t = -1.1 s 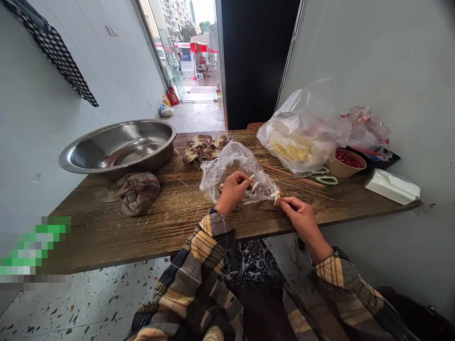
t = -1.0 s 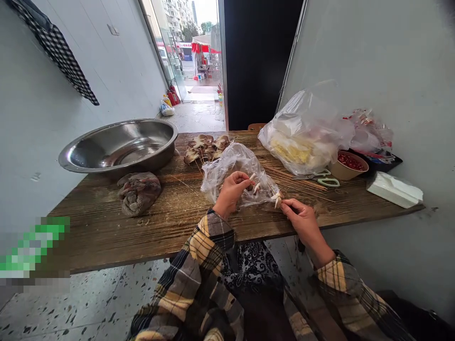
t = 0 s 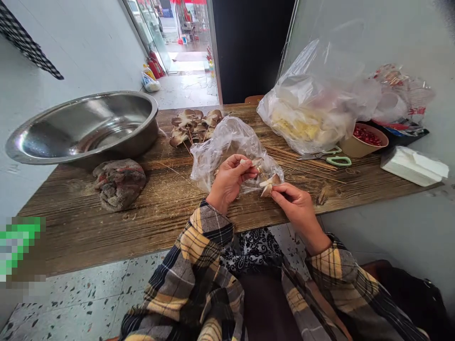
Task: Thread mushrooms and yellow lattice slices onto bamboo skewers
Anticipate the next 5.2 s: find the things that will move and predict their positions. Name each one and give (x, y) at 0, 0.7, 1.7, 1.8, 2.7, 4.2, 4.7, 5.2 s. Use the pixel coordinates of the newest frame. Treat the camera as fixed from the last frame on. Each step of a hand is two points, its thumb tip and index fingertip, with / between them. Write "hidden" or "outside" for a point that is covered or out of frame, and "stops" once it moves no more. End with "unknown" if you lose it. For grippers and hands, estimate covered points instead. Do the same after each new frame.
bamboo skewer with mushrooms: (270, 186) (277, 186) (277, 187) (276, 187) (276, 188) (271, 186) (285, 182) (283, 183)
small oyster mushroom piece: (252, 167) (252, 166) (259, 170) (258, 170) (258, 171) (268, 179) hidden hidden
left hand: (255, 162)/(249, 164) (256, 162)/(259, 158) (261, 169)/(259, 169) (261, 169)/(259, 170) (260, 169)/(259, 170) (267, 182)/(265, 182) (254, 170)/(257, 173) (258, 174)/(265, 171)
right hand: (272, 194)/(269, 195) (280, 192)/(276, 194) (282, 193)/(275, 191) (282, 193)/(275, 191) (281, 193)/(275, 192) (273, 190)/(269, 190) (289, 188)/(285, 187) (287, 189)/(282, 187)

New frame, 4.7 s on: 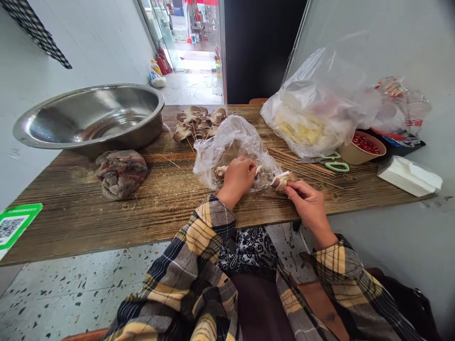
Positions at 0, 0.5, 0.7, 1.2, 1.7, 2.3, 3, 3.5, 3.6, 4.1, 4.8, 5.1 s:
bamboo skewer with mushrooms: (283, 182) (282, 183) (281, 183) (283, 181) (282, 176) (297, 175) (272, 182) (272, 180) (272, 181) (273, 176) stops
small oyster mushroom piece: hidden hidden hidden (259, 171) (253, 165) (256, 164) (259, 165) (262, 165) (262, 165) (270, 169) (266, 168) hidden
left hand: (254, 169)/(257, 172) (257, 173)/(264, 171) (257, 174)/(260, 174) (259, 174)/(262, 174) (249, 165)/(255, 165) (253, 161)/(250, 160) (259, 164)/(254, 163) (261, 167)/(258, 165) (261, 167)/(259, 166) (268, 173)/(267, 171) (267, 168)/(261, 178) (257, 159)/(258, 162)
right hand: (286, 189)/(283, 187) (285, 189)/(280, 187) (285, 189)/(280, 188) (285, 186)/(282, 184) (283, 180)/(282, 180) (300, 179)/(298, 177) (277, 186)/(272, 188) (277, 185)/(273, 187) (277, 185)/(273, 187) (277, 181)/(273, 183) (270, 185)/(266, 183) (273, 186)/(268, 182)

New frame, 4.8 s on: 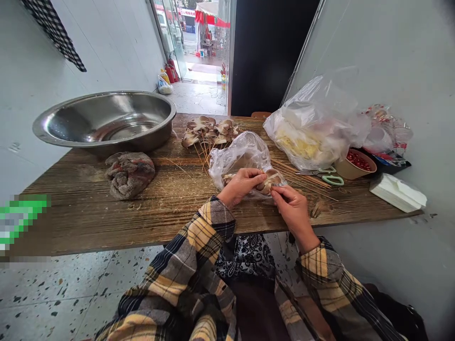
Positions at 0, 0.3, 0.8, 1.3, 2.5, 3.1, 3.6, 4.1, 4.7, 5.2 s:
bamboo skewer with mushrooms: (269, 186) (272, 185) (273, 185) (269, 188) (262, 199) (262, 200) (265, 198) (270, 190) (267, 192) (266, 192)
white-stemmed oyster mushroom piece: (228, 178) (230, 179) (232, 180) (231, 174) (249, 184) (254, 191) (254, 196) hidden hidden hidden
oyster mushroom piece: hidden hidden hidden hidden hidden hidden hidden hidden (237, 170) (243, 180)
left hand: (271, 177)/(264, 185) (262, 168)/(262, 171) (228, 177)/(231, 177) (232, 182)/(232, 175) (249, 186)/(244, 183) (254, 196)/(250, 195) (246, 181)/(247, 184) (234, 177)/(237, 181) (239, 167)/(233, 168) (246, 171)/(245, 170)
right hand: (273, 193)/(268, 191) (275, 194)/(270, 190) (276, 196)/(271, 192) (275, 197)/(270, 194) (269, 209)/(261, 206) (270, 209)/(263, 208) (273, 208)/(268, 207) (277, 202)/(272, 199) (274, 205)/(269, 203) (274, 205)/(269, 202)

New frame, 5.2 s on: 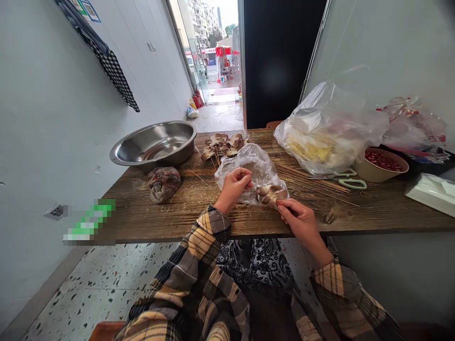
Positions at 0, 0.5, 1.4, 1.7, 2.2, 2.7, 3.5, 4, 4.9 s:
bamboo skewer with mushrooms: (271, 195) (280, 190) (269, 194) (269, 194) (269, 193) (269, 194) (274, 190) (273, 191) (270, 191)
oyster mushroom piece: (250, 185) (257, 183) (261, 180) (258, 179) (259, 180) (262, 183) hidden hidden hidden
pale oyster mushroom piece: hidden hidden hidden hidden hidden hidden (232, 182) (241, 180) (258, 177)
left hand: (252, 177)/(252, 175) (255, 188)/(262, 189) (259, 178)/(261, 180) (258, 177)/(259, 179) (259, 179)/(258, 181) (259, 183)/(260, 186) (232, 164)/(236, 167) (235, 183)/(236, 185) (257, 176)/(257, 175)

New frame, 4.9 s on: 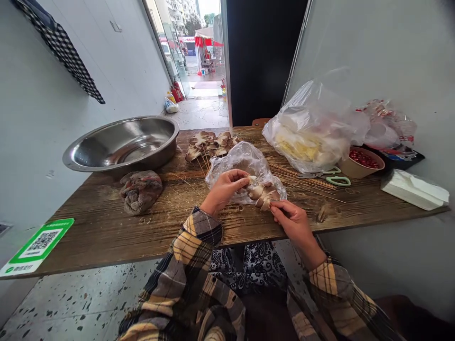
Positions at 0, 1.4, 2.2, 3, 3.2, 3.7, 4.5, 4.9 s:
bamboo skewer with mushrooms: (264, 195) (263, 197) (262, 197) (256, 194) (256, 193) (256, 197) (254, 192) (256, 190)
left hand: (252, 180)/(250, 179) (255, 186)/(254, 187) (256, 185)/(255, 185) (253, 178)/(250, 184) (253, 179)/(250, 186) (253, 182)/(248, 189) (238, 167)/(249, 179) (236, 166)/(249, 179)
right hand: (272, 209)/(267, 208) (271, 209)/(266, 211) (268, 206)/(265, 210) (263, 208)/(259, 210) (264, 208)/(259, 208) (261, 207)/(255, 207) (259, 205)/(255, 204) (263, 203)/(259, 203)

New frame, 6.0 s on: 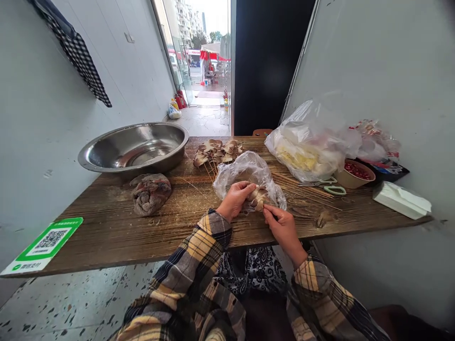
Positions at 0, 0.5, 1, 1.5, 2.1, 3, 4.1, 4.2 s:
bamboo skewer with mushrooms: (259, 199) (263, 181) (282, 159) (288, 153) (282, 183) (285, 191) hidden hidden
small clear plastic bag: (247, 179) (245, 180) (257, 187) (263, 193) (238, 213) (251, 227) (244, 198) (246, 196)
left hand: (260, 185)/(255, 192) (225, 163)/(229, 162) (243, 182)/(235, 185) (243, 187)/(247, 186) (204, 202)/(205, 203) (216, 209)/(216, 199) (213, 200)/(211, 197) (212, 198)/(210, 195)
right hand: (264, 211)/(259, 207) (275, 197)/(269, 195) (290, 175)/(283, 174) (300, 174)/(291, 171) (289, 188)/(283, 192) (239, 231)/(228, 226) (278, 195)/(271, 191) (297, 191)/(292, 189)

